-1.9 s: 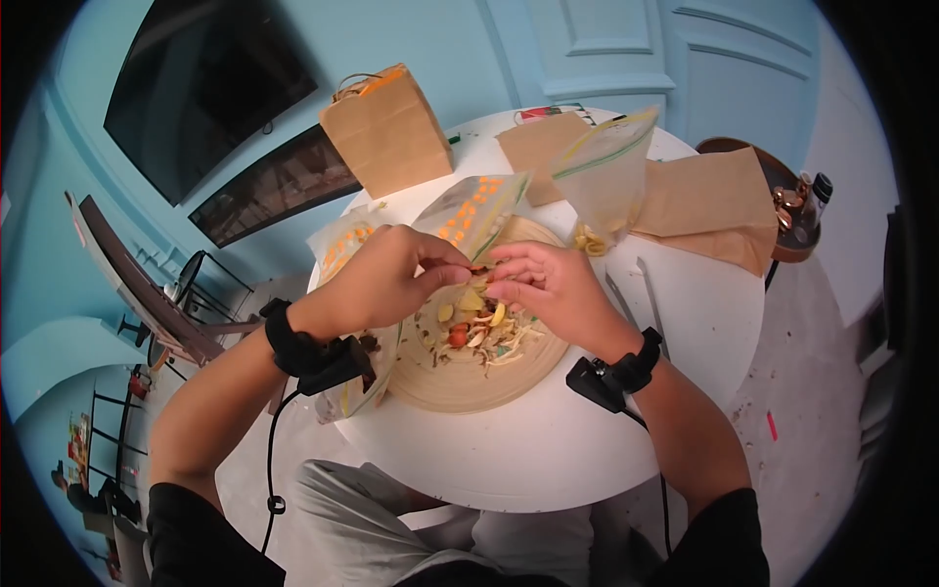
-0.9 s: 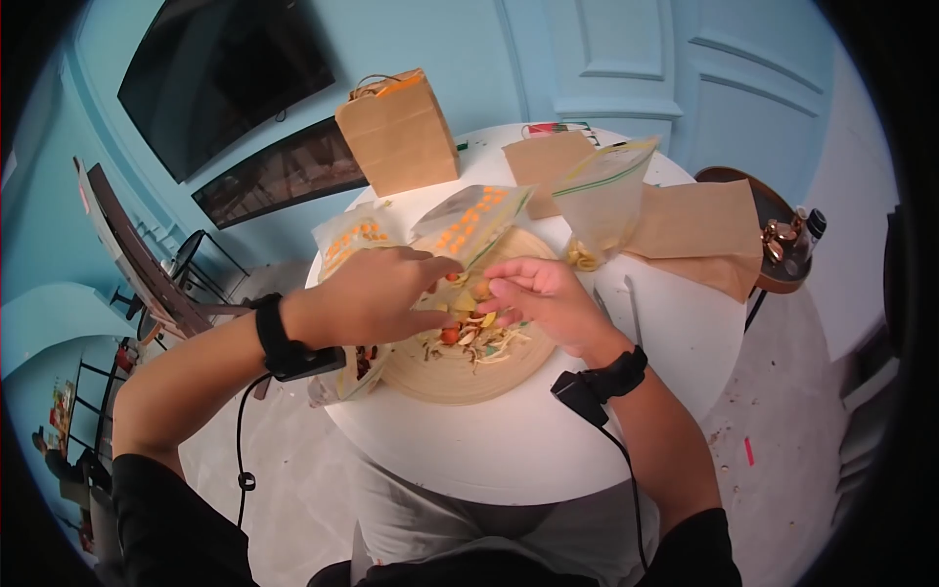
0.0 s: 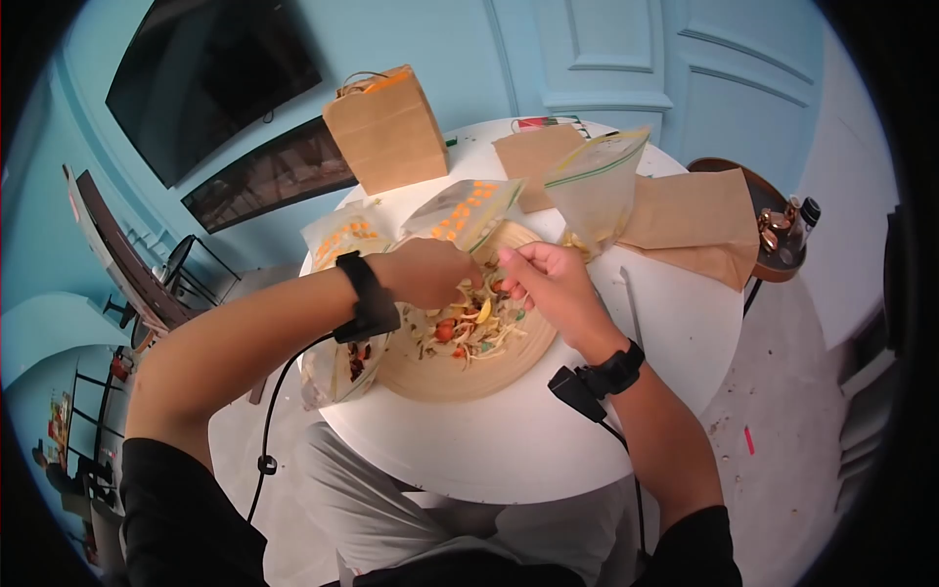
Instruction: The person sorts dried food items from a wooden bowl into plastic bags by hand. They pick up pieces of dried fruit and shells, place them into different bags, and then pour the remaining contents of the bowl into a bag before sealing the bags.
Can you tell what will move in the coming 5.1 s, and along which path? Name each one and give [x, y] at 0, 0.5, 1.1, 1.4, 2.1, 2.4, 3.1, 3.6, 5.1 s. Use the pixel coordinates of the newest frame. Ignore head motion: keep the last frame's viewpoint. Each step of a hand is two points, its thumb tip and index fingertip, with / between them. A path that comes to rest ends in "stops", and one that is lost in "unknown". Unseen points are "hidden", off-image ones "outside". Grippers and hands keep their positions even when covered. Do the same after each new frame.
left hand: [464, 303]/[475, 284] [465, 306]/[459, 301] [472, 299]/[469, 305] [470, 305]/[467, 307] [391, 315]/[400, 304] [428, 285]/[435, 278] [501, 295]/[493, 290] [468, 260]/[436, 242] [479, 269]/[480, 276]
right hand: [502, 251]/[499, 270] [494, 275]/[501, 280] [491, 278]/[485, 275] [494, 273]/[489, 270] [472, 295]/[481, 271] [490, 268]/[496, 266] [508, 256]/[512, 259] [509, 270]/[512, 271] [497, 277]/[501, 248]

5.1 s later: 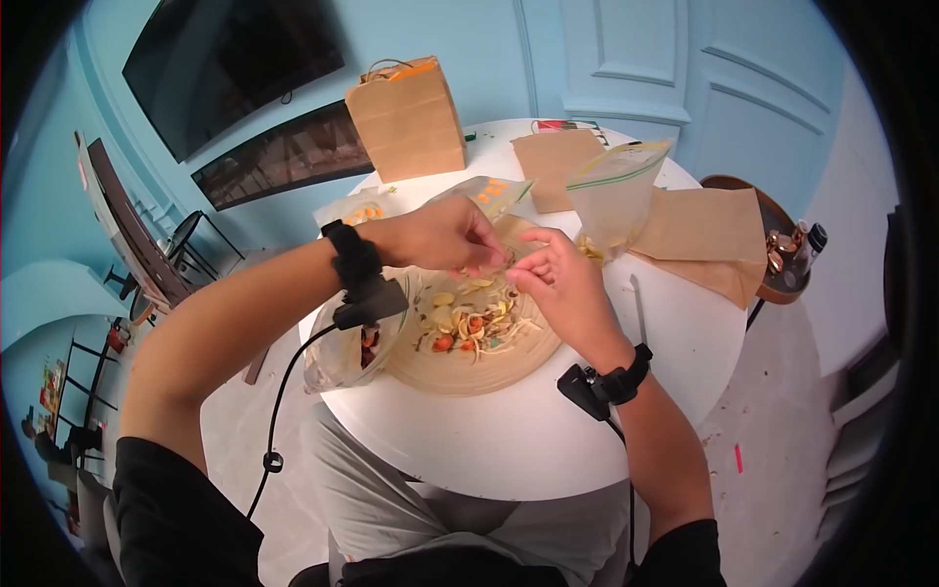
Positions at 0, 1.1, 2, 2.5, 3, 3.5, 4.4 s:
zip bag of brown dried slices: [354, 342] [322, 298] [341, 257] [343, 266] stops
nearly empty zip bag with orange print: [354, 213] [354, 213] [354, 213] [354, 213] [379, 191] [301, 135] [443, 426]
left hand: [497, 263]/[497, 270] [283, 239]/[293, 225] [334, 210]/[311, 180] [351, 186]/[332, 164] [380, 225]/[365, 219] [352, 136]/[345, 140] [428, 310]/[409, 284]
right hand: [513, 273]/[519, 244] [520, 290]/[516, 284] [525, 279]/[528, 280] [525, 282]/[527, 284] [523, 283]/[524, 282] [521, 283]/[523, 282] [468, 328]/[475, 323]

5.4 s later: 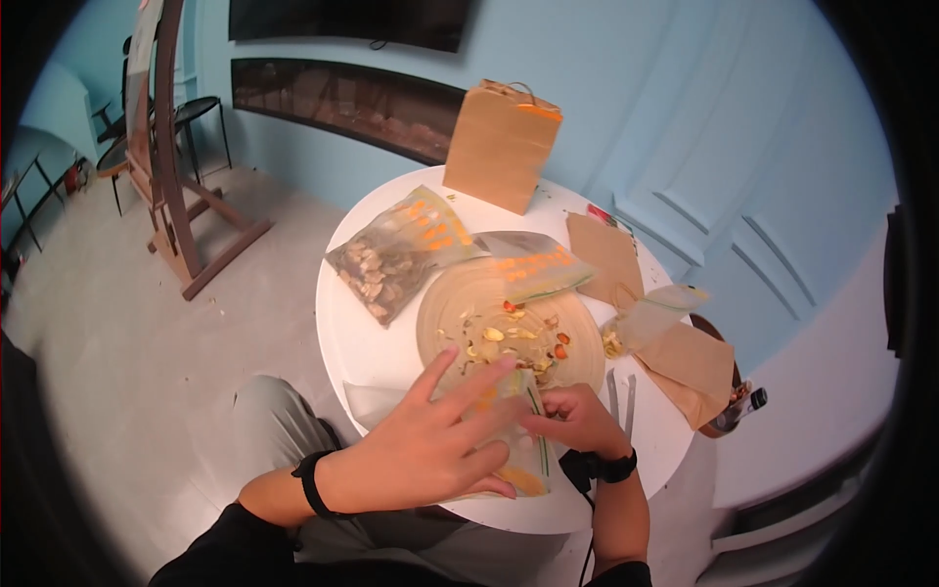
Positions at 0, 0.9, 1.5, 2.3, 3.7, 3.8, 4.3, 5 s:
nearly empty zip bag with orange print: [477, 433] [460, 444] [378, 401] [355, 427] [382, 384] [381, 384] [385, 383] [379, 372]
bunch of mixed dried fruit and herb pieces: [514, 346] [514, 346] [514, 346] [510, 357] [516, 367] [518, 358] [522, 352] hidden
left hand: [508, 494]/[468, 461] [474, 508]/[443, 474] [380, 468]/[370, 443] [348, 406]/[356, 399] [421, 413]/[412, 406] [422, 412]/[415, 405] [429, 413]/[424, 403] [417, 409]/[414, 399]
right hand: [522, 421]/[520, 422] [511, 431]/[505, 423] [511, 364]/[517, 354] [512, 323]/[505, 315] [495, 365]/[500, 351] [505, 348]/[502, 343] [547, 328]/[524, 321] [469, 318]/[427, 344]

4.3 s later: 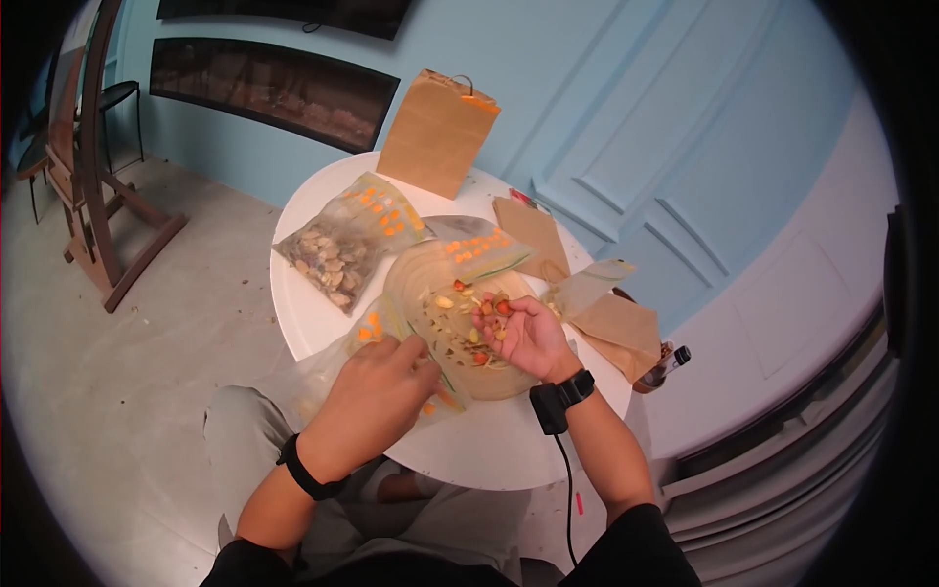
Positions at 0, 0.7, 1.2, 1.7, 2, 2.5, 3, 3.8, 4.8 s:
nearly empty zip bag with orange print: [374, 370] [365, 359] [357, 355] [358, 354] [358, 354] [367, 360] [371, 362] [364, 354] [345, 352]
left hand: [431, 390]/[426, 381] [417, 389]/[414, 379] [413, 379]/[406, 369] [419, 378]/[411, 368] [418, 379]/[410, 369] [424, 384]/[418, 373] [430, 383]/[424, 374] [426, 380]/[420, 368] [402, 377]/[392, 368]
right hand: [508, 301]/[486, 297] [454, 296]/[411, 325] [483, 312]/[490, 293] [427, 318]/[433, 276] [466, 334]/[452, 314] [488, 329]/[496, 304] [470, 316]/[466, 318] [429, 314]/[398, 338] [435, 320]/[432, 298]

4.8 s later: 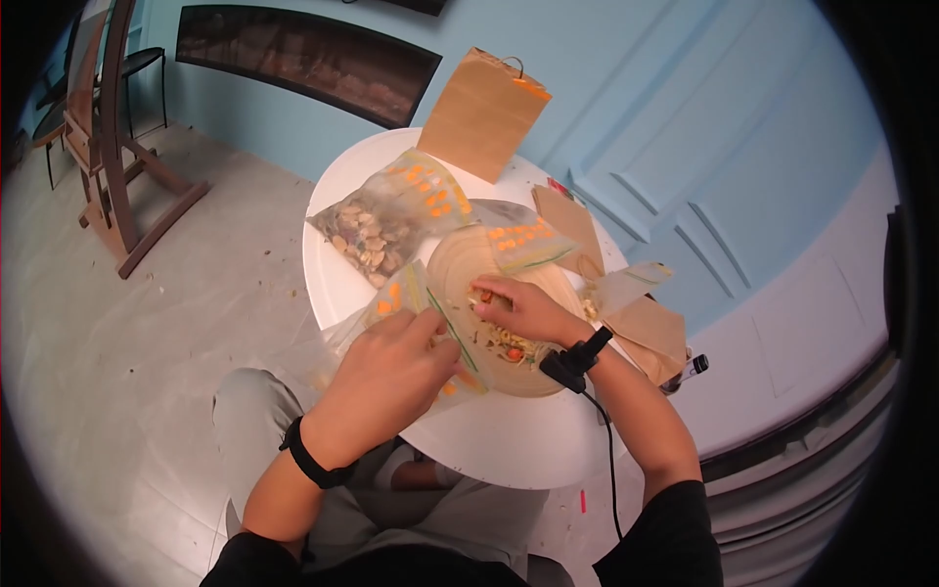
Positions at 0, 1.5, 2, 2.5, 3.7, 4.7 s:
left hand: [451, 372]/[442, 362] [463, 378]/[455, 368] [468, 375]/[459, 366] [472, 378]/[470, 364] [455, 366]/[445, 359] [468, 378]/[458, 369]
right hand: [480, 310]/[475, 286] [523, 303]/[509, 291] [486, 313]/[466, 296] [467, 347]/[447, 326] [512, 304]/[509, 296] [521, 345]/[518, 339]

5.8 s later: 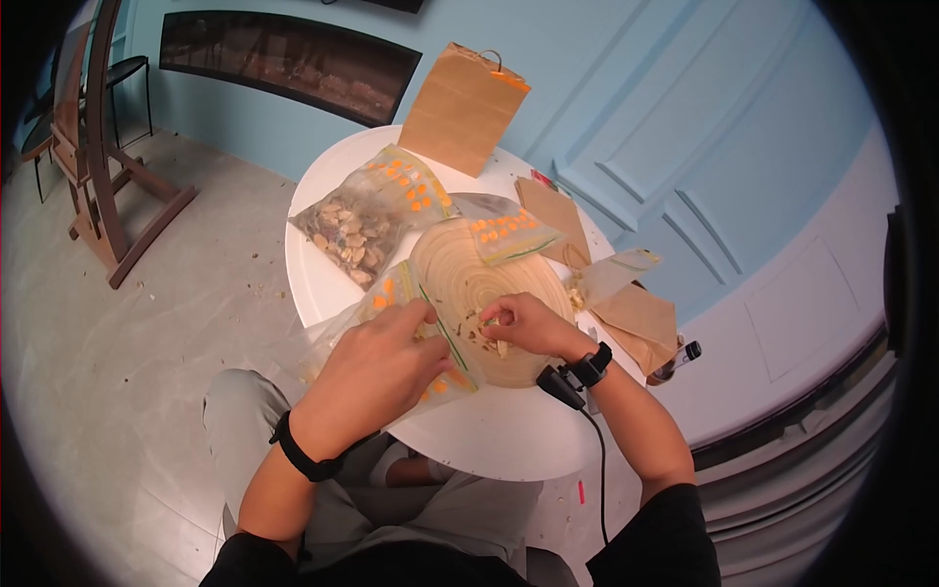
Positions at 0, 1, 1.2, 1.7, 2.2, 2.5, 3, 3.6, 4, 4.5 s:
right hand: [485, 336]/[487, 324] [443, 331]/[432, 321] [456, 320]/[444, 313] [483, 295]/[470, 284] [480, 352]/[464, 329] [468, 333]/[459, 309] [504, 351]/[492, 334] [490, 333]/[498, 335] [495, 353]/[495, 348] [482, 326]/[478, 328]

